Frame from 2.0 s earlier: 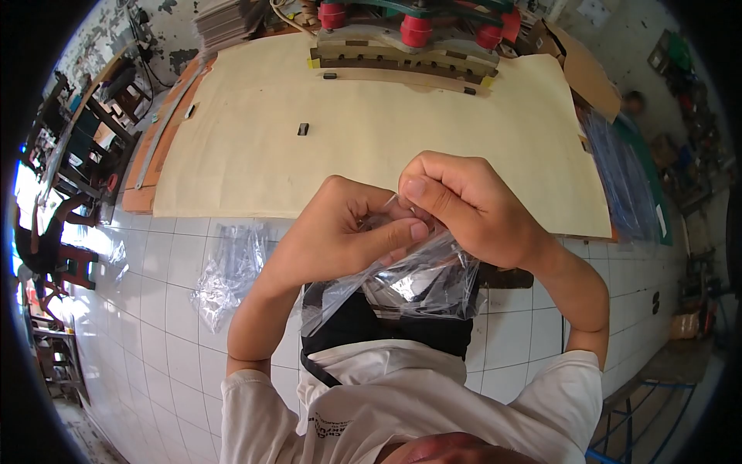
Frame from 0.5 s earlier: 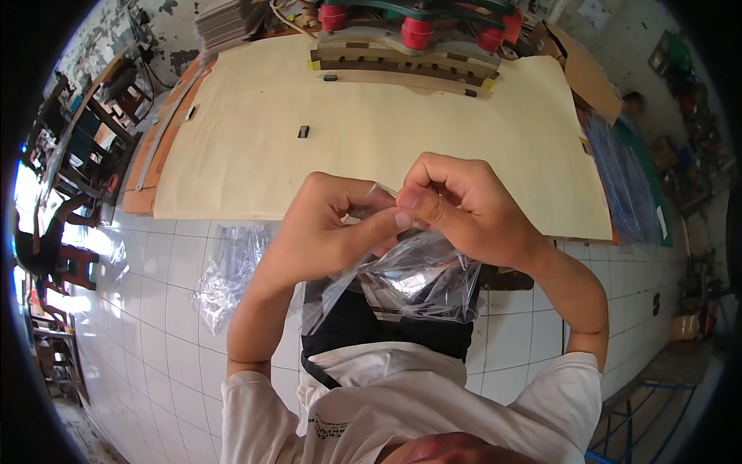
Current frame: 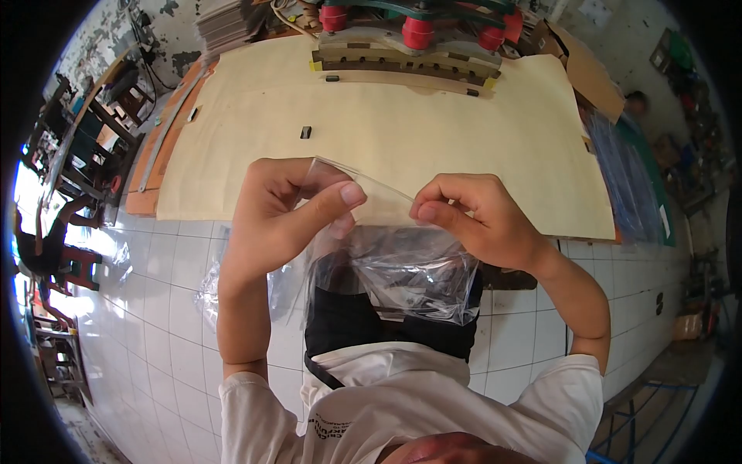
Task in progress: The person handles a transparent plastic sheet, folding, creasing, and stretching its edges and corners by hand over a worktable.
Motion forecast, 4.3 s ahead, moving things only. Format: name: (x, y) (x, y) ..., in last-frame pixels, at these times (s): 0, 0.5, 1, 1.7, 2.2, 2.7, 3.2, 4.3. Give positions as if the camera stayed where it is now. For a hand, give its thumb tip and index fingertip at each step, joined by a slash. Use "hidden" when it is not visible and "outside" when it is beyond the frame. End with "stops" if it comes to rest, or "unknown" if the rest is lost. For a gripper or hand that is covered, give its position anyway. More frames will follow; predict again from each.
transparent plastic sheet: (388, 253) (350, 240) (373, 248) (386, 296) (385, 307) (382, 285) (393, 254) (435, 185)
left hand: (356, 192)/(352, 202) (235, 170)/(249, 177) (214, 169)/(231, 179) (215, 220)/(240, 225) (197, 222)/(225, 222) (200, 205)/(223, 207) (224, 181)/(243, 192) (437, 100)/(431, 104)
right hand: (425, 211)/(423, 210) (458, 247)/(454, 245) (525, 213)/(513, 223) (581, 212)/(562, 217) (593, 225)/(573, 215) (566, 212)/(558, 203) (548, 189)/(545, 184) (452, 97)/(451, 101)

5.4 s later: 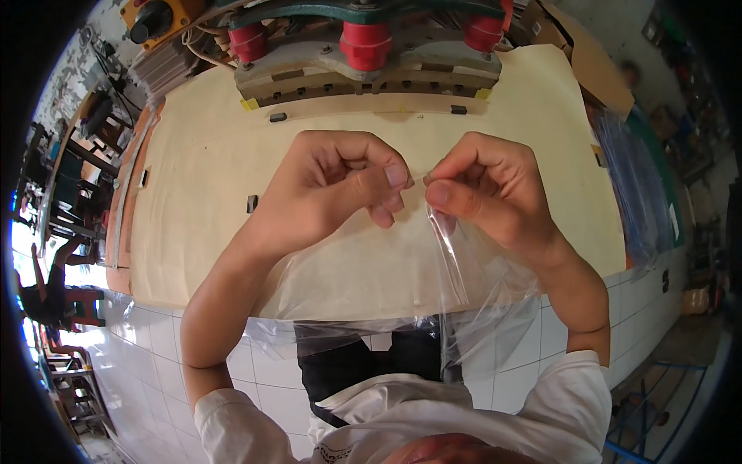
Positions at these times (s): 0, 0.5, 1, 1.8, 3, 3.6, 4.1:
left hand: (396, 175)/(398, 186) (392, 177)/(406, 166) (393, 177)/(407, 167) (384, 179)/(391, 175) (377, 193)/(398, 167) (367, 197)/(375, 188) (367, 195)/(366, 190)

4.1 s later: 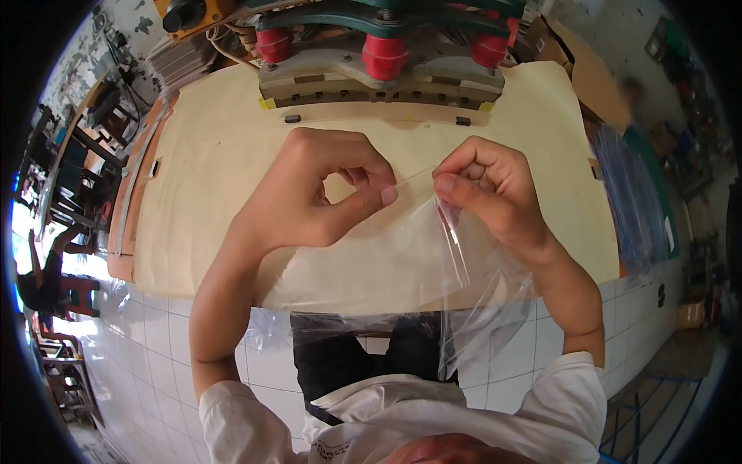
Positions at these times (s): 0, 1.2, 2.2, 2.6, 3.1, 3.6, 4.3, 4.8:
transparent plastic sheet: (400, 271) (382, 363) (370, 370) (367, 358) (379, 377) (372, 397) (363, 416) (366, 435)
left hand: (381, 189)/(380, 185) (343, 315)/(333, 314) (227, 312)/(212, 207) (234, 301)/(242, 263) (274, 333)/(277, 296) (304, 342)/(306, 313) (330, 363)/(334, 348) (347, 385)/(343, 370)
right hand: (445, 181)/(443, 184) (509, 284)/(505, 267) (553, 317)/(545, 311) (543, 300)/(536, 281) (503, 310)/(502, 302) (444, 336)/(447, 325) (401, 354)/(396, 335) (389, 382)/(375, 368)

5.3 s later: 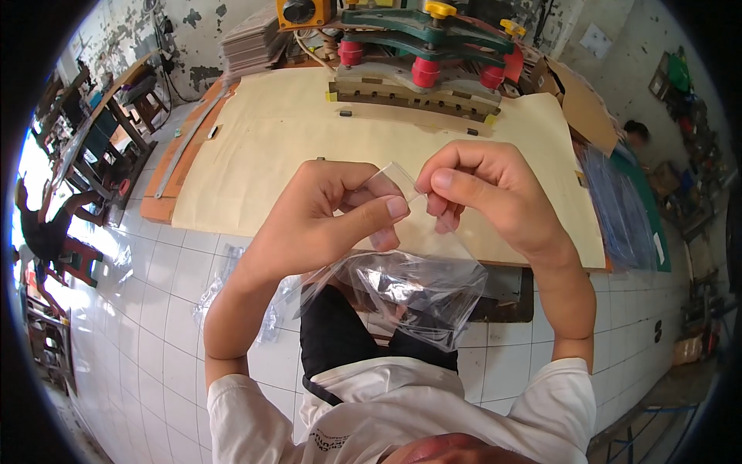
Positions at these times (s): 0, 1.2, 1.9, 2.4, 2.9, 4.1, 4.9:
left hand: (398, 207)/(392, 214) (395, 211)/(390, 216) (400, 209)/(393, 215) (395, 203)/(389, 211) (391, 199)/(386, 206) (388, 191)/(387, 203) (394, 200)/(392, 212)
right hand: (438, 177)/(423, 191) (427, 189)/(415, 184) (426, 182)/(420, 194) (437, 172)/(425, 181) (438, 196)/(423, 183) (426, 208)/(402, 168) (425, 193)/(422, 173)

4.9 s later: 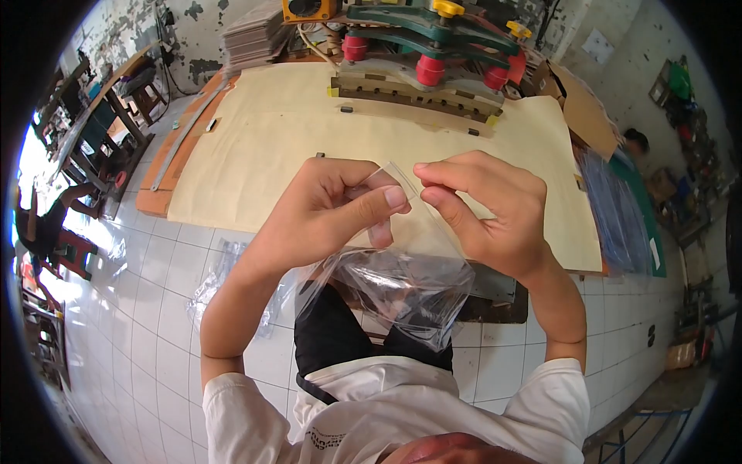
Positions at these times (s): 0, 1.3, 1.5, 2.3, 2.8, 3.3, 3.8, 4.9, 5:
transparent plastic sheet: (398, 269) (396, 269) (395, 270) (398, 278) (412, 255) (419, 248) (426, 245) (426, 254) (426, 255)
left hand: (399, 198)/(396, 210) (400, 200)/(396, 214) (398, 201)/(392, 215) (408, 215)/(402, 223) (385, 219)/(379, 213) (381, 227)/(378, 216) (402, 214)/(391, 214) (417, 220)/(407, 214) (416, 225)/(406, 214)
right hand: (430, 192)/(429, 171) (438, 196)/(431, 181) (438, 196)/(431, 181) (436, 196)/(432, 189) (450, 197)/(445, 205) (487, 183)/(479, 193) (493, 186)/(487, 191) (487, 171)/(481, 169) (487, 172)/(480, 170)

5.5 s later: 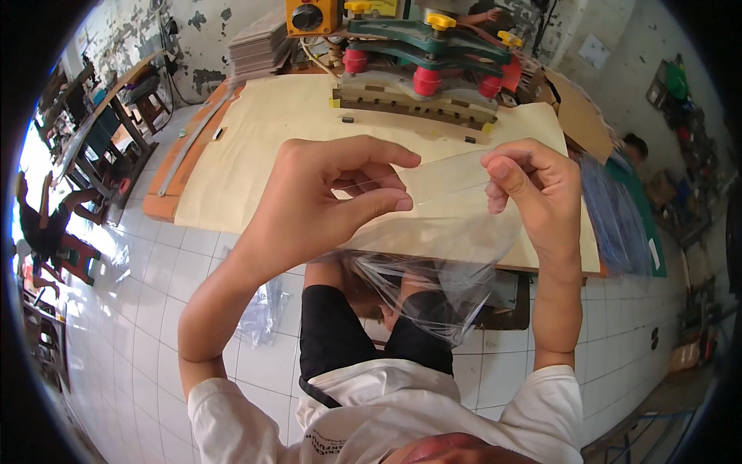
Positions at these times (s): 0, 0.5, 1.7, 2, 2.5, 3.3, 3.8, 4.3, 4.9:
transparent plastic sheet: (427, 244) (424, 244) (398, 224) (393, 228) (443, 219) (412, 188) stops
left hand: (402, 199)/(405, 166) (389, 198)/(395, 166) (318, 166)/(322, 168) (296, 150)/(300, 167) (383, 139)/(379, 150) (410, 157)/(403, 168) (418, 161)/(410, 173) stops
right hand: (496, 163)/(487, 163) (494, 162)/(484, 163) (471, 254)/(467, 242) (494, 237)/(489, 241) (521, 169)/(518, 171) (437, 167)/(436, 182) (440, 172)/(432, 154) stops

